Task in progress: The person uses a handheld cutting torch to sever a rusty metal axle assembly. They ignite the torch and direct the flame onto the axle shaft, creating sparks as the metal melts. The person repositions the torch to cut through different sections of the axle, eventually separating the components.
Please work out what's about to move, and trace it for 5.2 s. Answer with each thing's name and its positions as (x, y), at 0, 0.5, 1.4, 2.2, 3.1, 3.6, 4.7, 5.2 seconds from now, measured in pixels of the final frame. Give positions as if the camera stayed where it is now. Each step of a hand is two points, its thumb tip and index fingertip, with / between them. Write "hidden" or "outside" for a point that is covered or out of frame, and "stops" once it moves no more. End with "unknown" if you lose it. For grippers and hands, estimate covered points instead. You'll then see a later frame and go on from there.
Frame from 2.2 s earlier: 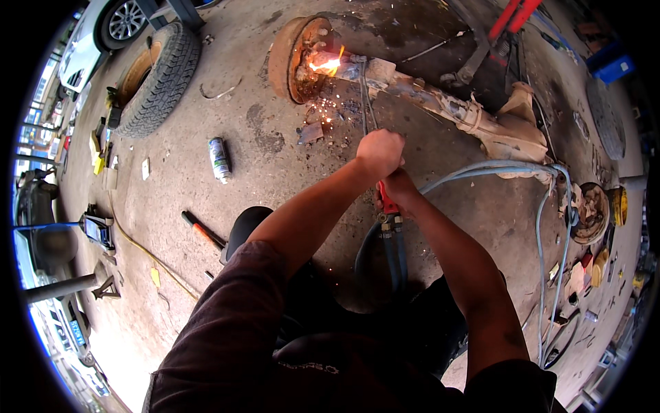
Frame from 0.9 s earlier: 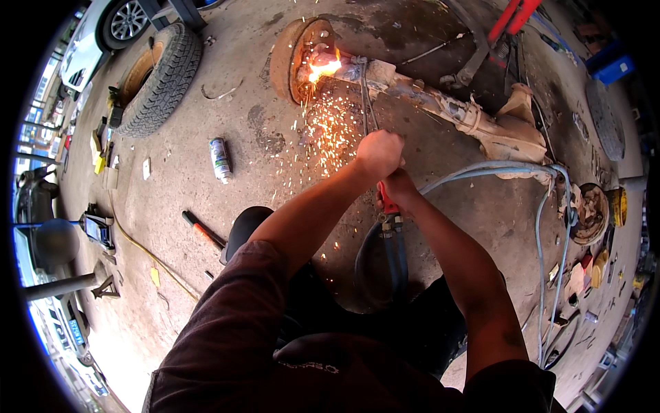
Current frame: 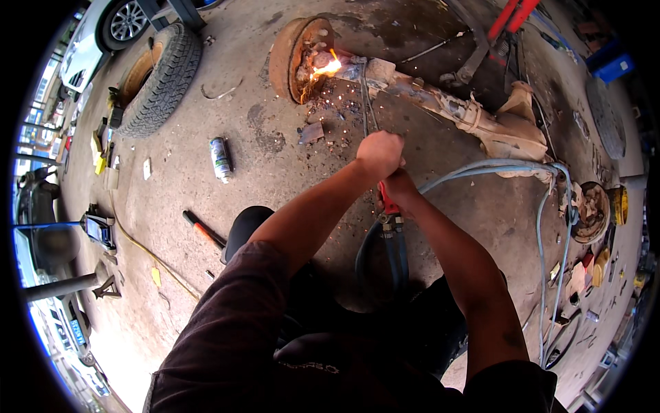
cutting torch with red handle: (384, 188) (384, 188) (384, 189) (385, 188) (384, 191) (384, 192) (376, 199) (371, 199)
left hand: (402, 165)/(393, 151) (403, 166)/(392, 152) (402, 164)/(391, 150) (404, 165)/(392, 152) (402, 168)/(390, 153) (402, 168)/(390, 153) (394, 172)/(384, 157) (388, 172)/(379, 157)
right hand: (379, 168)/(376, 179) (379, 169)/(377, 179) (378, 169)/(377, 178) (379, 169)/(378, 180) (378, 171)/(376, 181) (378, 171)/(376, 180) (372, 176)/(369, 189) (367, 177)/(365, 189)

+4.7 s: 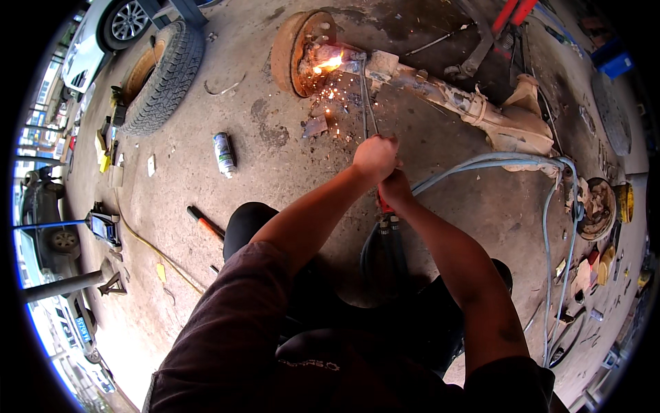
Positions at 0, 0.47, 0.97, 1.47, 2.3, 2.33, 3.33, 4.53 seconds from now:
cutting torch with red handle: (382, 192) (376, 193) (376, 193) (377, 194) (378, 195) (379, 196) (406, 196) (398, 193)
left hand: (399, 165)/(389, 150) (393, 166)/(383, 150) (395, 166)/(384, 152) (394, 167)/(385, 152) (395, 168)/(388, 157) (396, 167)/(389, 157) (423, 162)/(420, 155) (417, 159)/(409, 154)
right hand: (377, 169)/(374, 182) (372, 171)/(370, 182) (374, 171)/(371, 184) (374, 172)/(370, 184) (375, 170)/(374, 184) (375, 171)/(375, 184) (402, 170)/(397, 181) (393, 170)/(389, 178)

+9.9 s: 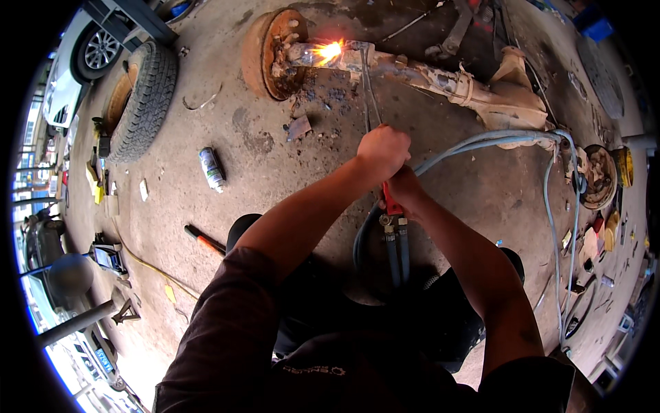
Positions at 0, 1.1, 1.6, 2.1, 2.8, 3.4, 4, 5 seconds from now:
cutting torch with red handle: (388, 190) (384, 188) (382, 188) (465, 179) (393, 193) (385, 191) (389, 168) (378, 224)
left hand: (406, 157)/(396, 151) (401, 157)/(392, 145) (402, 159)/(390, 147) (327, 137)/(311, 143) (407, 160)/(401, 151) (396, 152)/(391, 148) (412, 158)/(410, 135) (399, 207)/(393, 196)
right hand: (381, 168)/(378, 179) (377, 165)/(376, 176) (377, 165)/(373, 173) (457, 159)/(446, 171) (383, 171)/(382, 177) (375, 168)/(373, 176) (381, 152)/(380, 149) (355, 218)/(365, 209)

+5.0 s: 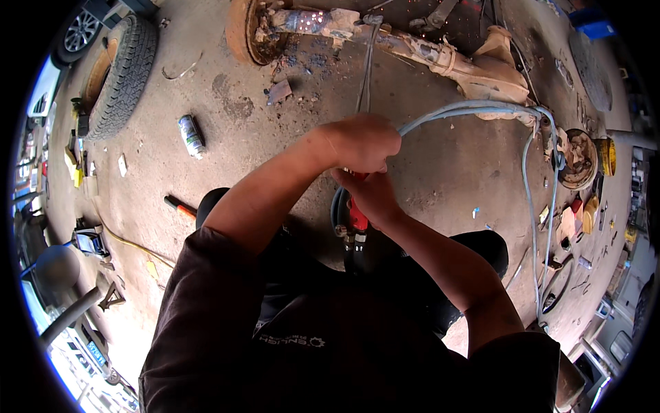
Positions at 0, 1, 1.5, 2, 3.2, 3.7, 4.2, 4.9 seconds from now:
cutting torch with red handle: (358, 181) (394, 153) (392, 144) (382, 136) (379, 129) (399, 130) (429, 132) (425, 131)
left hand: (379, 164)/(373, 154) (390, 216)/(379, 211) (393, 210)/(379, 204) (391, 192)/(369, 190) (385, 186)/(365, 183) (399, 184)/(377, 188) (414, 210)/(384, 187) (416, 202)/(396, 184)
right hand: (336, 175)/(345, 167) (369, 139)/(388, 157) (373, 130)/(382, 148) (362, 123)/(374, 140) (357, 116)/(367, 130) (380, 112)/(387, 126) (414, 107)/(415, 118) (409, 111)/(410, 121)

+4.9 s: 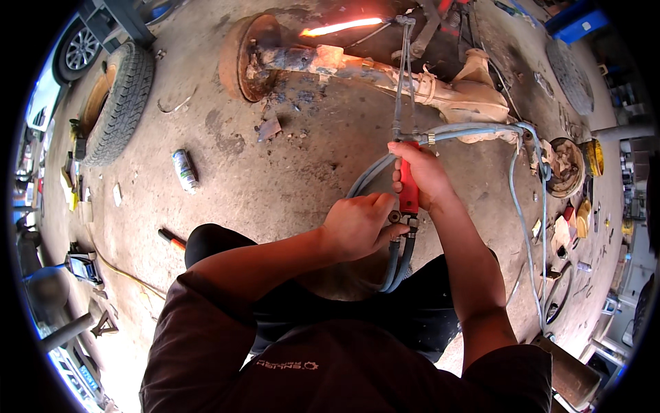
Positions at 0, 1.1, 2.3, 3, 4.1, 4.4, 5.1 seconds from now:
cutting torch with red handle: (409, 160) (415, 160) (409, 159) (409, 159) (407, 159) (404, 160) (374, 167)
left hand: (404, 230)/(384, 214) (406, 223)/(392, 210) (399, 220)/(395, 204) (398, 219)/(396, 202) (399, 221)/(392, 193) (400, 214)/(393, 186) (377, 133)/(364, 112)
right hand: (393, 143)/(395, 152) (398, 139)/(402, 149) (393, 138)/(397, 147) (393, 139)/(398, 146) (388, 139)/(398, 151) (385, 141)/(395, 154) (371, 143)/(365, 156)

